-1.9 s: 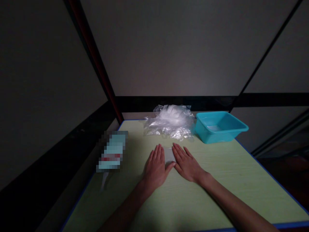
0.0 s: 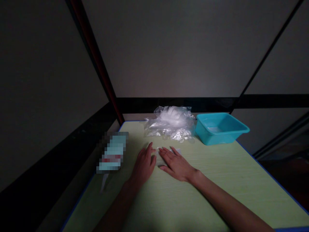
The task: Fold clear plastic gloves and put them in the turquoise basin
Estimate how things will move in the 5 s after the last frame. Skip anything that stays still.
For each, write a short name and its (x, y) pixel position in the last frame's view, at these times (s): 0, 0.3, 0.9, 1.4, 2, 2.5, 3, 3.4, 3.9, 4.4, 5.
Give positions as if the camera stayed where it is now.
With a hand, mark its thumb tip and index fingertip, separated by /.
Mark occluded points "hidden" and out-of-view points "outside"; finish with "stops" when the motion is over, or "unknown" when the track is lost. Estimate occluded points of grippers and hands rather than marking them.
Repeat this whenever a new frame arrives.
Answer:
folded clear plastic glove: (167, 157) (167, 157) (167, 157) (167, 157) (167, 157) (167, 157) (168, 157) (168, 159) (168, 168) stops
left hand: (154, 156)/(154, 143) (154, 156)/(155, 143) (172, 157)/(172, 146) (172, 160)/(168, 148) (161, 161)/(159, 149) (142, 157)/(144, 148) (142, 156)/(144, 149) (142, 156)/(143, 150) (144, 161)/(148, 156) (150, 163)/(155, 153) (149, 153)/(149, 147)

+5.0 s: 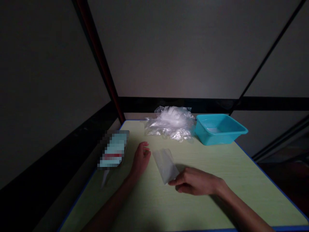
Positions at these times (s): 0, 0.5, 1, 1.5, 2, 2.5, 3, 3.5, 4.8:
folded clear plastic glove: (166, 165) (164, 157) stops
left hand: (149, 152)/(148, 145) (149, 151)/(152, 146) (167, 181)/(175, 163) (168, 185)/(175, 164) (169, 187)/(175, 165) (169, 188)/(176, 165) unknown
right hand: (179, 191)/(169, 188) (168, 183)/(165, 180) (180, 173)/(175, 170) (180, 173)/(175, 171) (180, 174)/(175, 172) (180, 174)/(175, 172) (181, 174)/(175, 172) (182, 171)/(177, 169) (179, 175)/(172, 169)

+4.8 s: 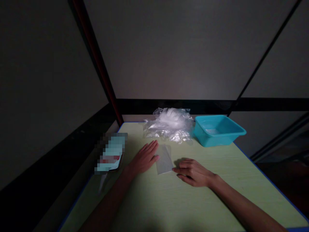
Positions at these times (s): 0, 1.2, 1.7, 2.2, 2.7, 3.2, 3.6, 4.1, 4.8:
folded clear plastic glove: (164, 159) (164, 159) (163, 157) (163, 156) (162, 156) (162, 150) stops
left hand: (158, 157)/(160, 145) (156, 173)/(162, 172) (158, 175)/(162, 168) (159, 167)/(165, 167) (159, 167)/(165, 167) (157, 153)/(156, 148) (157, 153)/(153, 146) (158, 153)/(154, 145) (151, 151)/(153, 144)
right hand: (179, 178)/(172, 171) (174, 170)/(178, 172) (174, 167)/(171, 168) (174, 173)/(171, 168) (172, 166)/(167, 165) (165, 148)/(169, 151) (167, 148)/(169, 145) (162, 159)/(160, 145) (158, 166)/(160, 147)

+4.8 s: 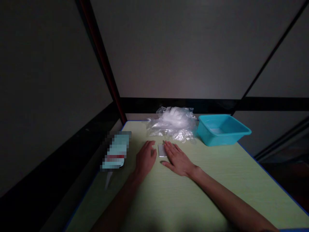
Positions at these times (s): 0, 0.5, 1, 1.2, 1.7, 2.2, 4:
left hand: (155, 150)/(156, 143) (163, 160)/(166, 149) (164, 160)/(166, 149) (164, 161)/(166, 149) (164, 161)/(166, 149) (162, 163)/(163, 145) (164, 151)/(160, 154)
right hand: (162, 165)/(163, 146) (162, 164)/(163, 146) (162, 164)/(163, 147) (162, 164)/(163, 147) (164, 164)/(164, 147) (171, 163)/(167, 152) (172, 149)/(174, 143)

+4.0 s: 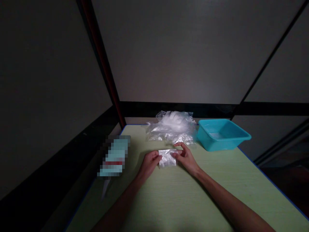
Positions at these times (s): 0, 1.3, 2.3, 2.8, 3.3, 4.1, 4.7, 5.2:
folded clear plastic glove: (168, 158) (168, 161) (162, 157) (167, 163) (169, 163) (187, 160) (233, 127) (245, 123)
left hand: (164, 156)/(160, 160) (157, 151)/(155, 154) (158, 154)/(164, 152) (164, 159)/(170, 158) unknown
right hand: (172, 154)/(175, 148) (170, 161)/(171, 148) (173, 163)/(170, 148) (175, 158)/(165, 156) (173, 154)/(167, 153) (187, 154)/(182, 150) (233, 128)/(227, 120) (247, 123)/(244, 116)

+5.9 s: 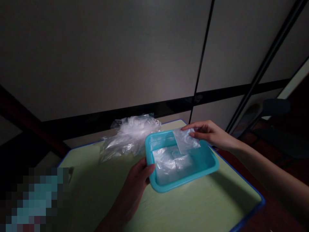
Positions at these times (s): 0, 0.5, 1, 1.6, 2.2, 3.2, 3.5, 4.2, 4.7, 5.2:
folded clear plastic glove: (186, 140) (180, 155) (171, 161) (175, 164) (173, 165) (172, 164) (168, 165) (169, 165) (171, 164) (175, 144)
turquoise plastic basin: (181, 159) (180, 169) (170, 167) (172, 170) (171, 170) (170, 171) (167, 171) (169, 175) (171, 174) (177, 143)
left hand: (157, 165)/(159, 161) (153, 174)/(156, 167) (160, 181)/(159, 180) (162, 185)/(163, 183) (162, 186)/(163, 184) (161, 186)/(159, 192) (159, 185)/(157, 194) (155, 190)/(157, 189) (154, 186)/(155, 182) (160, 150)/(158, 153)
right hand: (189, 136)/(181, 131) (184, 149)/(177, 140) (177, 153)/(175, 148) (177, 151)/(176, 145) (176, 152)/(176, 147) (177, 150)/(177, 148) (183, 148)/(180, 146) (179, 170)/(167, 177) (182, 162)/(172, 164) (203, 131)/(193, 125)

